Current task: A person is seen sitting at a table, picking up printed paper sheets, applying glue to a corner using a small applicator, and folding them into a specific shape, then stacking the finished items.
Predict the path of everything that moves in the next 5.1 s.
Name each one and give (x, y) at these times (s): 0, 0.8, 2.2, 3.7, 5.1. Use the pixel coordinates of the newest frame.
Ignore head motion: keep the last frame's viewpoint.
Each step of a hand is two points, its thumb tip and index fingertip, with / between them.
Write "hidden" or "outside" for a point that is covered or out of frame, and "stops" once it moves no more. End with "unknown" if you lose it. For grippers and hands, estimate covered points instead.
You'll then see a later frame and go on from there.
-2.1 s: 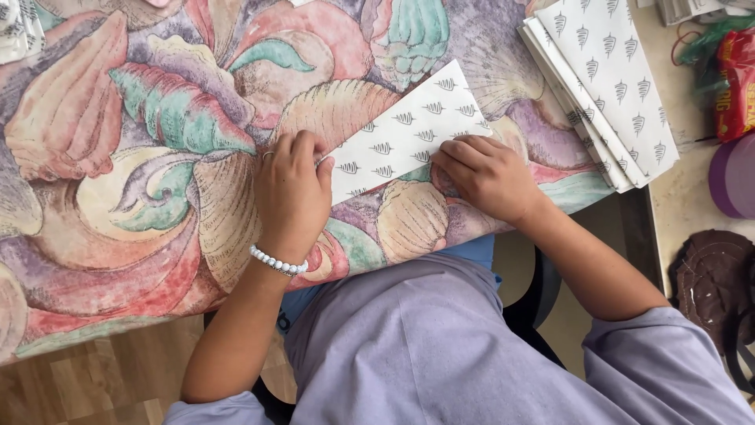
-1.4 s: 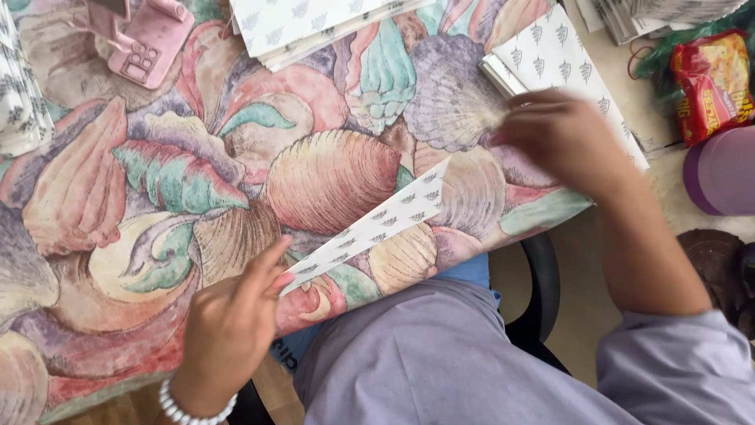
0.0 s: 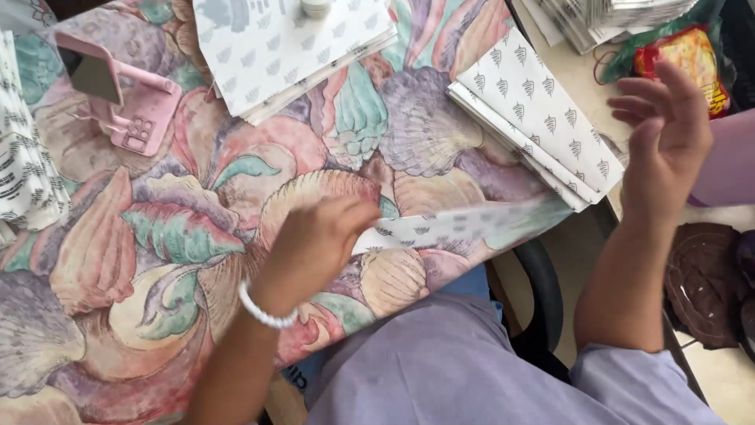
folded leaf-print paper sleeve: (448, 226) (431, 191) hidden hidden hidden
stack of folded leaf-print paper sleeves: (537, 112) (508, 104) (475, 136) (413, 183) (421, 180)
left hand: (372, 220)/(379, 227) (367, 174)/(364, 175) (410, 207)/(416, 175) (372, 227)/(365, 168) (377, 226)/(369, 157)
right hand: (641, 117)/(636, 79) (497, 162)/(547, 96) (459, 166)/(494, 138) (457, 231)/(402, 147) (445, 213)/(440, 203)

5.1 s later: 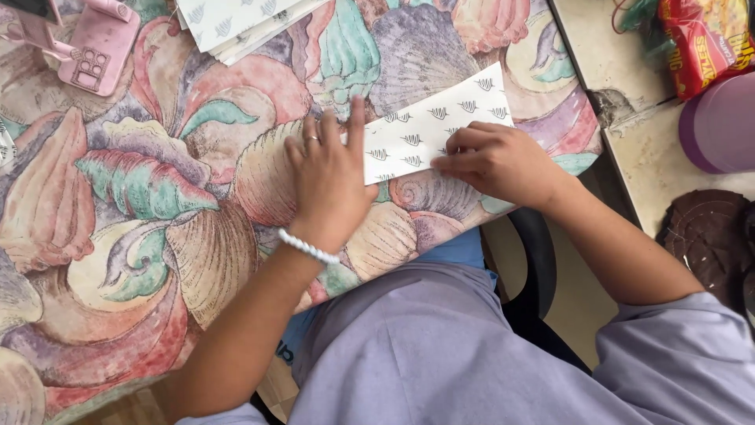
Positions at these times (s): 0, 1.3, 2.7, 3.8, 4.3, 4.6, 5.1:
stack of folded leaf-print paper sleeves: (419, 133) (486, 82) (539, 77) (550, 70) stops
left hand: (369, 186)/(361, 106) (473, 117)/(421, 88) (531, 67)/(536, 41) (279, 7)/outside (223, 11)/(225, 15) (234, 12)/outside (232, 5)/outside
right hand: (444, 174)/(438, 162) (463, 116)/(454, 88) (569, 87)/(575, 42) outside outside outside outside

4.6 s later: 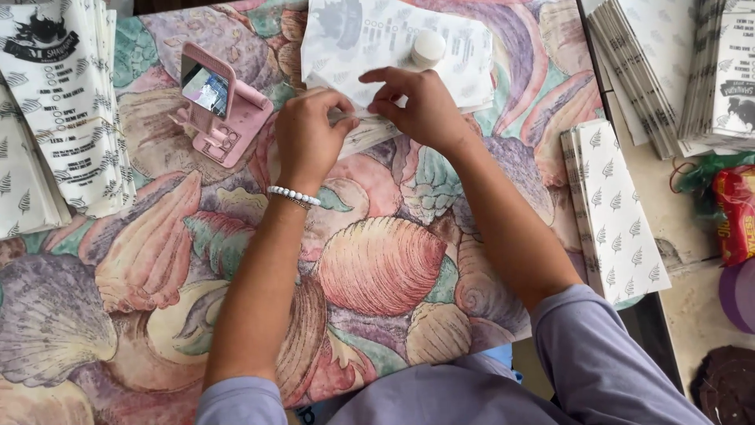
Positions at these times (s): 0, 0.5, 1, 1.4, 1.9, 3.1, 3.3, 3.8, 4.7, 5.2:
thin printed paper wrapper sheets: hidden hidden hidden hidden hidden (345, 291) (378, 271) (429, 257) (436, 271) (442, 251)
left hand: (358, 120)/(350, 109) (358, 116)/(356, 111) (363, 121)/(362, 120) (354, 118)/(354, 124) (357, 118)/(311, 95) (275, 310)/(265, 269) (327, 295)/(323, 274) (349, 302)/(335, 280) (330, 288)/(342, 284) (345, 285)/(354, 267)
right hand: (371, 105)/(362, 79) (370, 103)/(366, 68) (379, 95)/(374, 80) (371, 117)/(372, 93) (383, 98)/(376, 69) (413, 220)/(429, 141) (452, 236)/(472, 181) (502, 255)/(553, 209) (534, 253)/(570, 219) (513, 258)/(558, 213)

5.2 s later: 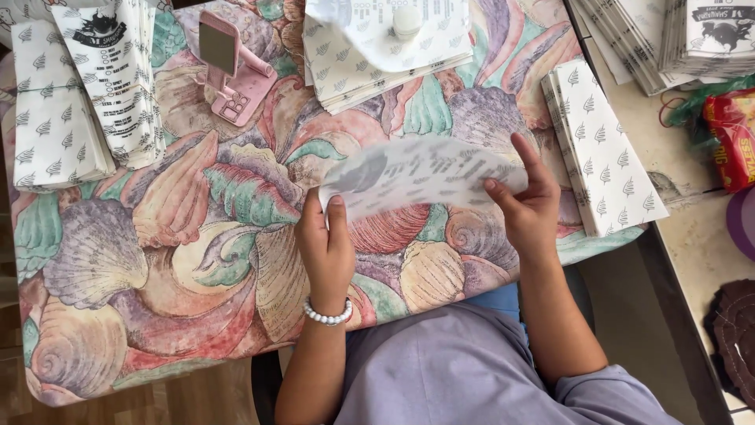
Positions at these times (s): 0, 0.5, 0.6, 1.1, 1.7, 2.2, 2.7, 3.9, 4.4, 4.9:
thin printed paper wrapper sheets: (419, 175) (398, 167) (403, 170) (395, 174) (393, 187) (390, 172) (380, 174) (412, 214) (402, 227) (405, 214)
left hand: (331, 203)/(341, 192) (313, 200)/(325, 187) (311, 200)/(324, 184) (310, 196)/(318, 185) (314, 200)/(321, 186) (313, 199)/(325, 190) (313, 202)/(326, 194) (340, 180)/(344, 180) (333, 187)/(342, 184) (301, 185)/(307, 189)
right hand: (490, 184)/(526, 134) (456, 188)/(491, 140) (457, 185)/(489, 142) (471, 190)/(486, 156) (465, 184)/(476, 158) (442, 155)/(449, 126) (415, 135)/(415, 126) (397, 169)/(395, 172) (394, 180)/(378, 177) (398, 184)/(377, 180)

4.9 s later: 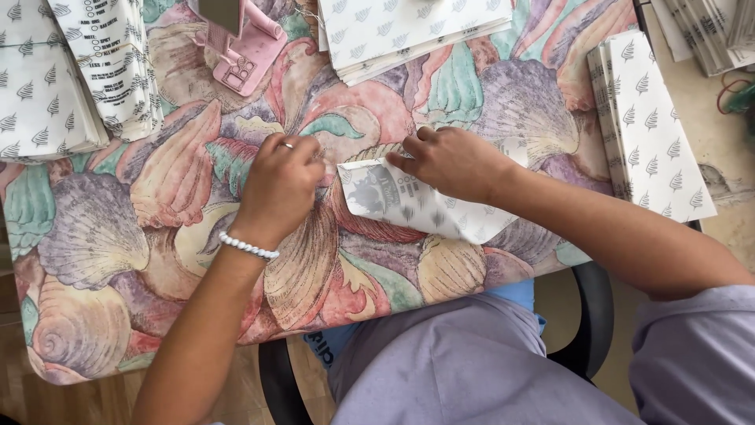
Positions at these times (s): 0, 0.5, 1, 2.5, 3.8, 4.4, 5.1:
thin printed paper wrapper sheets: (431, 198) (439, 208) (439, 212) (439, 213) (445, 210) (432, 213) (430, 214)
left hand: (317, 163)/(324, 167) (384, 181)/(392, 162) (387, 193)/(395, 156) (389, 190)/(408, 152) (394, 187)/(416, 153) (378, 190)/(394, 160) (371, 190)/(382, 159)
right hand: (424, 165)/(401, 159) (420, 163)/(404, 161) (479, 141)/(464, 139) (487, 148)/(480, 148) (530, 142)/(534, 148) (482, 162)/(474, 155) (490, 155)/(482, 153)

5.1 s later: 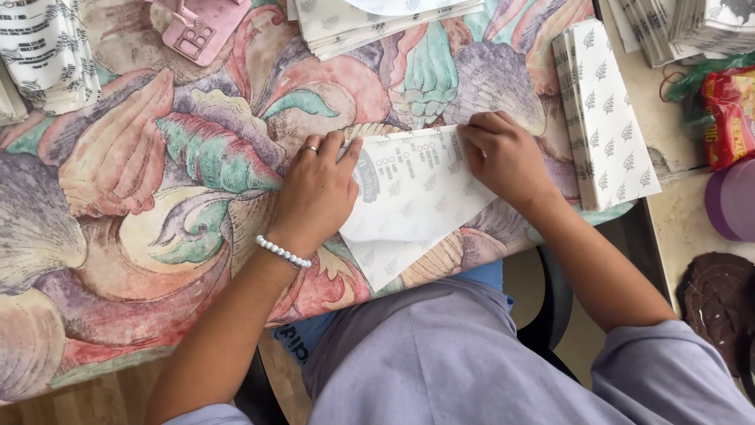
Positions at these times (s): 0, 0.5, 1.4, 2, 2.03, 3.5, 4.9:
thin printed paper wrapper sheets: (407, 198) (404, 200) (445, 125) (456, 208) (465, 219) (431, 174) (426, 177)
left hand: (346, 173)/(357, 141) (352, 172)/(354, 145) (374, 176)/(369, 161) (402, 306)/(325, 192) (390, 313)/(292, 184) (353, 228)/(362, 218) (350, 232)/(355, 228)
right hand: (465, 138)/(457, 137) (446, 139)/(436, 138) (478, 141)/(484, 123) (504, 188)/(477, 138) (512, 195)/(471, 149) (391, 265)/(381, 239) (448, 203)/(445, 201)

